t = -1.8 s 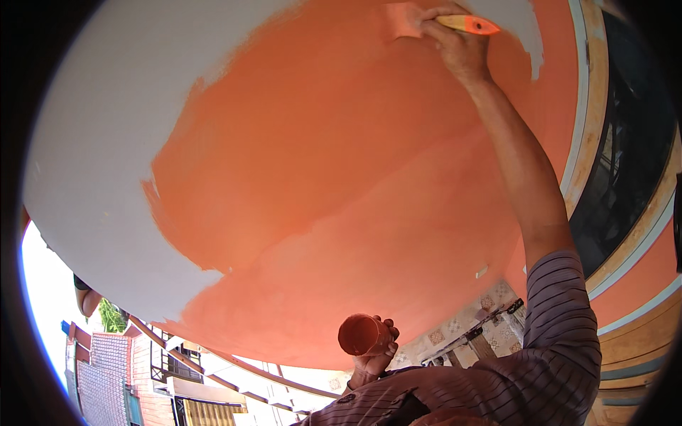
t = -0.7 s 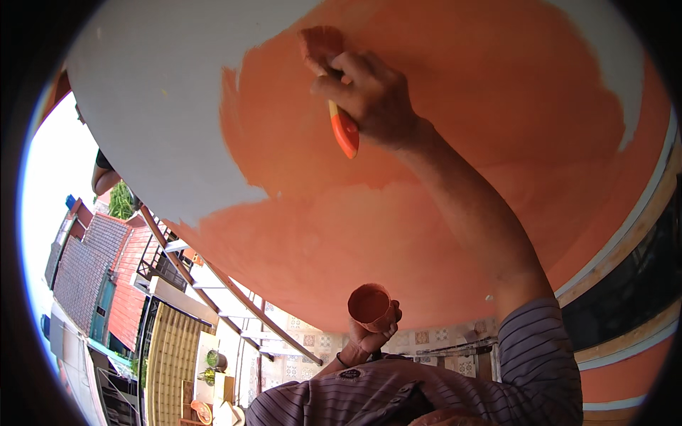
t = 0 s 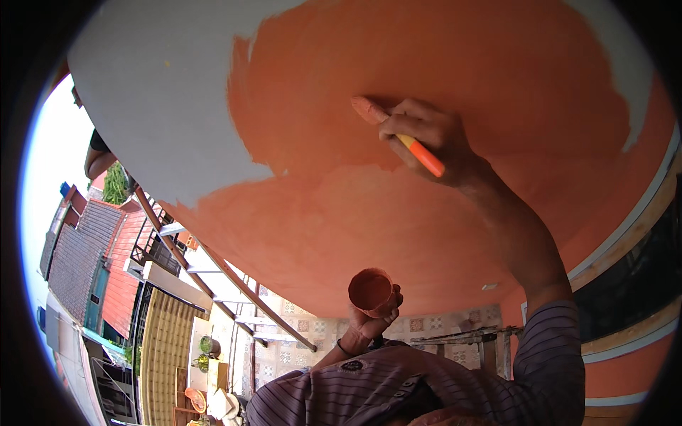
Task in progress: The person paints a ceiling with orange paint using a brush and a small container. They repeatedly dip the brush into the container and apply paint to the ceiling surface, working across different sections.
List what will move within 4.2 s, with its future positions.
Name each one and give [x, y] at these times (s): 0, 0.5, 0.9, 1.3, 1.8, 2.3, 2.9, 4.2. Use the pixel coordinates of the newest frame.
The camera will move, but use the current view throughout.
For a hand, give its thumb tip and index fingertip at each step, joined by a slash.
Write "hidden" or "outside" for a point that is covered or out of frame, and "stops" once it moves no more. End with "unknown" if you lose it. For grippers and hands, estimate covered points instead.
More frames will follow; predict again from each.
paintbrush with yellow and orange handle: [396, 132] [497, 117] [491, 82] [626, 73] [573, 127] [564, 159] [547, 88] [635, 130]
small orange paint cup: [372, 292] [379, 292] [382, 290] [378, 291] [384, 292] [386, 292] [392, 290] [387, 285]
left hand: [358, 286]/[382, 281] [366, 284]/[392, 281] [372, 283]/[397, 280] [369, 282]/[394, 281] [376, 282]/[401, 282] [377, 282]/[402, 282] [384, 279]/[410, 282] [381, 275]/[405, 277]
right hand: [402, 118]/[397, 122] [495, 119]/[495, 117] [491, 75]/[489, 75] [596, 35]/[599, 36] [559, 126]/[561, 125] [555, 158]/[557, 158] [541, 90]/[542, 89] [625, 117]/[625, 116]

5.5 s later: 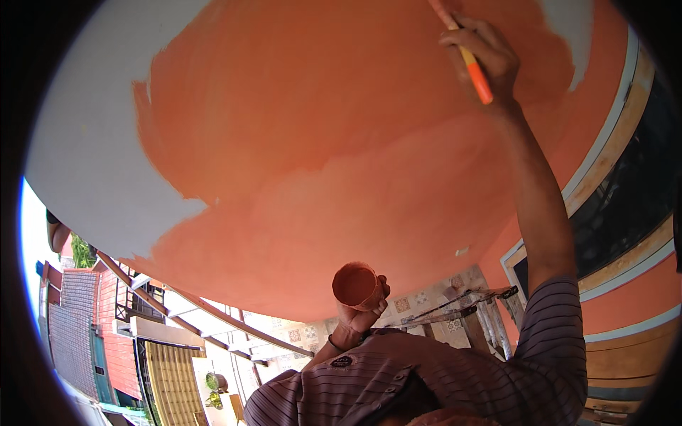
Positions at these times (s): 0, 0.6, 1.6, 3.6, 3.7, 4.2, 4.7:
paintbrush with yellow and orange handle: [462, 47] [556, 225] [559, 308] [236, 223] [222, 229] [223, 212] [232, 219]
small orange paint cup: [357, 286] [370, 286] [385, 286] [311, 318] stops
left hand: [345, 282]/[369, 272] [353, 279]/[376, 269] [365, 276]/[384, 268] [294, 322]/[307, 304] [290, 326]/[303, 306] [289, 327]/[305, 305] [294, 325]/[306, 305]
right hand: [451, 48]/[449, 43] [545, 229]/[545, 221] [556, 310]/[567, 288] [241, 214]/[238, 213] [226, 226]/[227, 229] [224, 220]/[218, 221] [240, 221]/[233, 225]

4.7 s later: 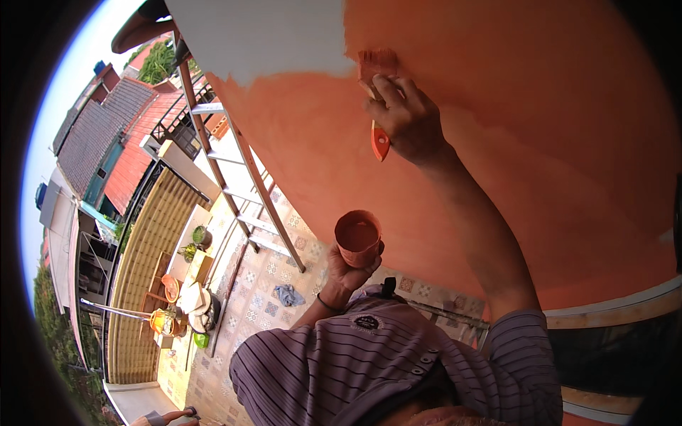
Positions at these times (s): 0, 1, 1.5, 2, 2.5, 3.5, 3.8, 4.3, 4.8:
paintbrush with yellow and orange handle: [378, 103] [552, 345] [517, 395] [516, 398] [516, 396] [519, 371] [520, 370] [524, 376] [521, 386]
small orange paint cup: [358, 236] [413, 242] [450, 256] [455, 267] [428, 253] [431, 277] [430, 279] [404, 285] [413, 278]
left hand: [341, 234]/[364, 225] [405, 227]/[430, 235] [451, 239]/[471, 258] [460, 255]/[480, 276] [438, 250]/[453, 263] [442, 277]/[455, 288] [442, 278]/[457, 287] [419, 281]/[436, 289] [422, 271]/[440, 280]
right hand: [383, 110]/[376, 108] [546, 343]/[552, 338] [509, 394]/[522, 389] [502, 395]/[517, 390] [506, 389]/[517, 389] [516, 377]/[521, 374] [518, 374]/[521, 372] [516, 376]/[523, 375] [518, 381]/[518, 380]

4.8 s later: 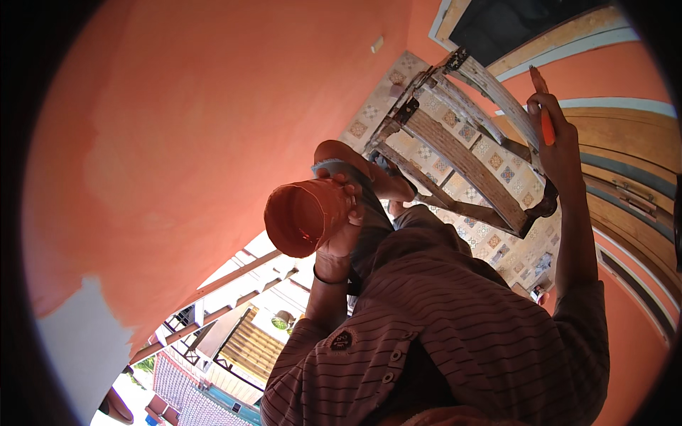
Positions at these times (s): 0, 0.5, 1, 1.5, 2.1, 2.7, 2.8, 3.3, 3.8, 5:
paintbrush with yellow and orange handle: [543, 105] [530, 92] [526, 126] [510, 120] [487, 27] outside outside outside outside hidden
small orange paint cup: [306, 216] [289, 107] [281, 30] [168, 82] [143, 203] [250, 204] [268, 198] [303, 205] [341, 164] [484, 3]
left hand: [301, 198]/[320, 172] [277, 97]/[311, 61] [262, 5]/outside [168, 42]/[245, 6] [125, 146]/[169, 95] [200, 204]/[221, 154] [215, 200]/[235, 146] [231, 185]/[270, 101] [266, 162]/[327, 62] [215, 88]/outside
right hand: [533, 106]/[531, 102] [516, 88]/[512, 92] [511, 134]/[511, 129] [494, 137]/[497, 117] [467, 60]/[469, 27] [551, 43]/outside [540, 25]/outside [562, 6]/outside outside unknown

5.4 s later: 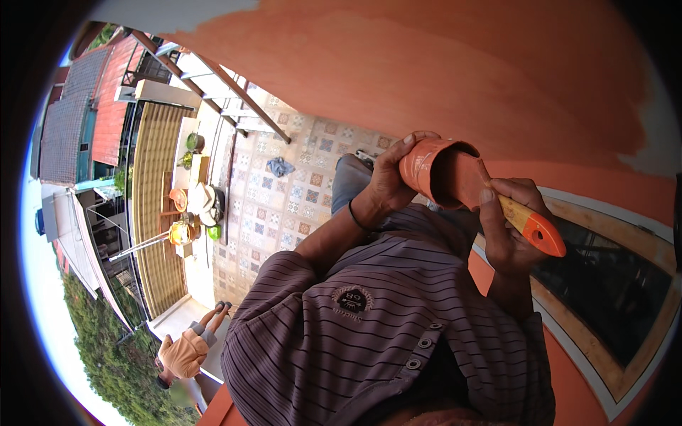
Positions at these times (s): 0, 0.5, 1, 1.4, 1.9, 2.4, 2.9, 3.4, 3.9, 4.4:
paintbrush with yellow and orange handle: [503, 204] [504, 200] [529, 201] [505, 200] [531, 195] [521, 195] [514, 201] [499, 212] [484, 178] [620, 132]
small orange paint cup: [438, 171] [446, 175] [447, 169] [449, 168] [452, 167] [450, 168] [450, 168] [447, 159] [412, 143] [401, 143]
left hand: [407, 134]/[436, 137] [417, 135]/[447, 141] [423, 132]/[452, 141] unknown
right hand: [487, 192]/[496, 183] [487, 188]/[495, 181] [532, 197]/[537, 190] [486, 186]/[498, 178] [540, 191]/[538, 186] [550, 212]/[546, 200] [532, 234]/[534, 217] [508, 237]/[519, 224] [492, 208]/[507, 201] [614, 155]/[610, 149]

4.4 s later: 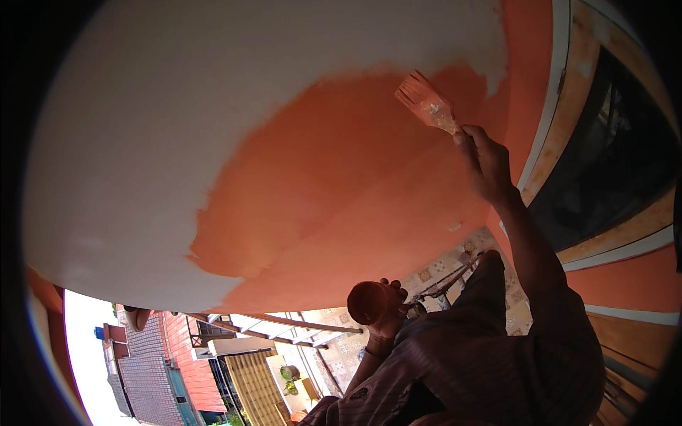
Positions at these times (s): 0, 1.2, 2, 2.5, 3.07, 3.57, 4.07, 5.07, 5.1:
paintbrush with yellow and orange handle: [442, 115] [488, 57] [510, 20] [517, 68] [513, 40] [516, 90] [521, 46] [511, 113] [513, 114]
left hand: [360, 297]/[382, 281] [363, 295]/[384, 281] [367, 292]/[389, 278] [370, 290]/[391, 277] [370, 291]/[392, 277] [374, 288]/[396, 274] [373, 290]/[394, 276] [371, 296]/[392, 281] [371, 296]/[392, 281]
right hand: [459, 136]/[460, 132] [490, 72]/[484, 78] [519, 33]/[511, 42] [523, 72]/[524, 86] [519, 46]/[518, 51] [519, 97]/[521, 103] [528, 56]/[526, 61] [514, 119]/[516, 123] [516, 121]/[518, 126]

